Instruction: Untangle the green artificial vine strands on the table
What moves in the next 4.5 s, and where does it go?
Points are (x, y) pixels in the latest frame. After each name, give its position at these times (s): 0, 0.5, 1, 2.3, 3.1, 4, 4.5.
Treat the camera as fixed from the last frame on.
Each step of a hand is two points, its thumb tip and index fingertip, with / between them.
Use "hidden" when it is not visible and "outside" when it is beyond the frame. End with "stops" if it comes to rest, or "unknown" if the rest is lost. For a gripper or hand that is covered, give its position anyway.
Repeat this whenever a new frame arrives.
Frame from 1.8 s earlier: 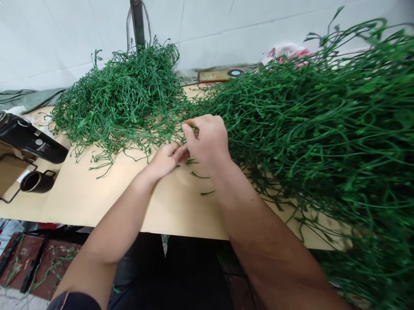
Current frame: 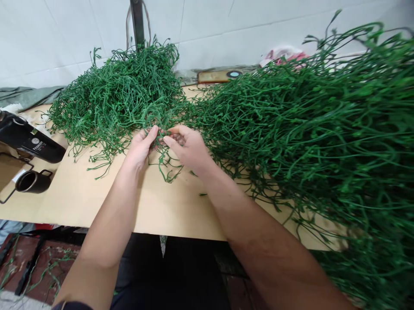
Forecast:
small bunch of green vine strands: (164, 153) (166, 153) (163, 154) (155, 153) (141, 154) (150, 160) (153, 160)
left hand: (160, 123)/(159, 131) (165, 133)/(162, 132) (160, 136)/(159, 132) (160, 132)/(158, 130) (138, 128)/(140, 129) (161, 129)/(159, 137) (155, 128)/(152, 137)
right hand: (162, 138)/(167, 136) (166, 139)/(172, 143) (164, 140)/(164, 142) (160, 142)/(164, 144) (150, 156)/(166, 164) (150, 149)/(162, 150) (153, 150)/(168, 156)

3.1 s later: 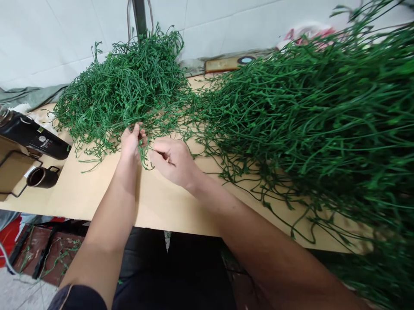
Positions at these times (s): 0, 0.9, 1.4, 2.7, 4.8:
small bunch of green vine strands: (143, 150) (152, 155) (155, 155) (151, 161) (146, 145)
green vine sprig: hidden hidden (167, 153) (192, 138) (227, 110)
left hand: (140, 123)/(142, 124) (162, 123)/(161, 131) (157, 122)/(153, 132) (166, 127)/(160, 139) (141, 113)/(143, 127)
right hand: (150, 151)/(166, 159) (151, 144)/(163, 144) (154, 145)/(170, 150) (178, 128)/(178, 125) (218, 91)/(210, 114)

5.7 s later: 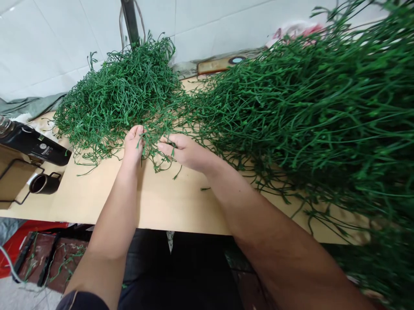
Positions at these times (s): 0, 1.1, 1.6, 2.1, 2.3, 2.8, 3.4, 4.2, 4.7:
small bunch of green vine strands: (148, 149) (146, 152) (149, 154) (151, 154) (155, 152) stops
green vine sprig: (173, 148) (180, 136) (216, 129) (305, 55) hidden hidden hidden hidden hidden
left hand: (145, 122)/(144, 131) (144, 120)/(145, 132) (144, 121)/(147, 131) (157, 128)/(161, 130) (161, 130)/(164, 130) (156, 125)/(159, 133) (155, 126)/(157, 133) (163, 128)/(163, 135) (162, 125)/(163, 132)
right hand: (150, 146)/(168, 151) (161, 133)/(166, 141) (191, 128)/(204, 138) (298, 55)/(304, 57) (173, 128)/(182, 115) (164, 143)/(171, 150) (168, 164)/(176, 172) (216, 143)/(221, 140) (171, 141)/(178, 152)

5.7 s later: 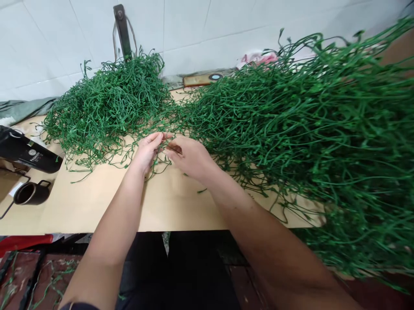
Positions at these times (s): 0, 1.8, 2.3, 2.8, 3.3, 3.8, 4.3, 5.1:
small bunch of green vine strands: hidden hidden hidden hidden (162, 143) (160, 140) (146, 161) (153, 188)
left hand: (163, 132)/(166, 136) (71, 260)/(81, 257) (82, 243)/(83, 240) (102, 237)/(111, 232) (144, 181)/(147, 175) (158, 163)/(158, 158) (144, 147)/(149, 150) (140, 172)/(145, 171)
right hand: (166, 152)/(169, 153) (268, 197)/(276, 158) (175, 188)/(174, 177) (138, 166)/(138, 159) (203, 172)/(202, 170) (162, 141)/(161, 132) (158, 176)/(155, 180) (159, 182)/(161, 170)

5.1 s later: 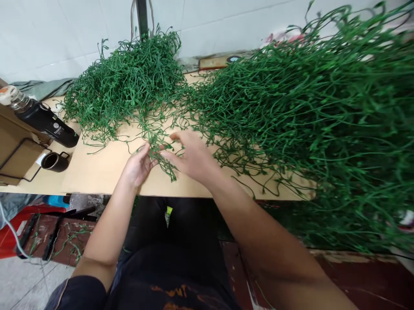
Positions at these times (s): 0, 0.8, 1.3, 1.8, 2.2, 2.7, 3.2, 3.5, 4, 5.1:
small bunch of green vine strands: (160, 157) (149, 162) (157, 164) (158, 164) (160, 163) (159, 154) (151, 155) (146, 151) (162, 155) (169, 155)
left hand: (150, 144)/(154, 144) (152, 147)/(152, 148) (160, 151)/(161, 150) (163, 139)/(159, 148) (155, 135)/(155, 141) (156, 133)/(159, 137) (151, 132)/(152, 140) (143, 132)/(143, 137) (160, 135)/(163, 135) (166, 135)/(168, 138)
right hand: (166, 153)/(169, 143) (169, 156)/(169, 150) (174, 138)/(167, 151) (164, 152)/(173, 158) (163, 161)/(171, 169) (189, 138)/(197, 129) (162, 157)/(164, 164) (177, 176)/(179, 188) (166, 142)/(169, 143) (179, 144)/(177, 149)

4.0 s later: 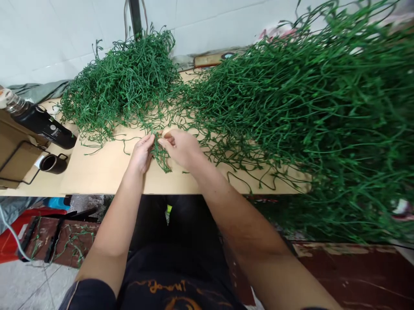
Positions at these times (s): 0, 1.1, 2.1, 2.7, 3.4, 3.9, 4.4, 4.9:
left hand: (157, 134)/(160, 134) (163, 134)/(165, 137) (171, 139)/(168, 144) (149, 129)/(156, 134) (148, 126)/(154, 131) (147, 126)/(160, 128) (148, 125)/(154, 135) (154, 130)/(156, 139)
right hand: (163, 140)/(166, 142) (176, 143)/(175, 147) (178, 127)/(175, 138) (184, 126)/(191, 136) (162, 139)/(161, 148) (166, 135)/(165, 139) (156, 142)/(153, 147) (160, 146)/(160, 155)

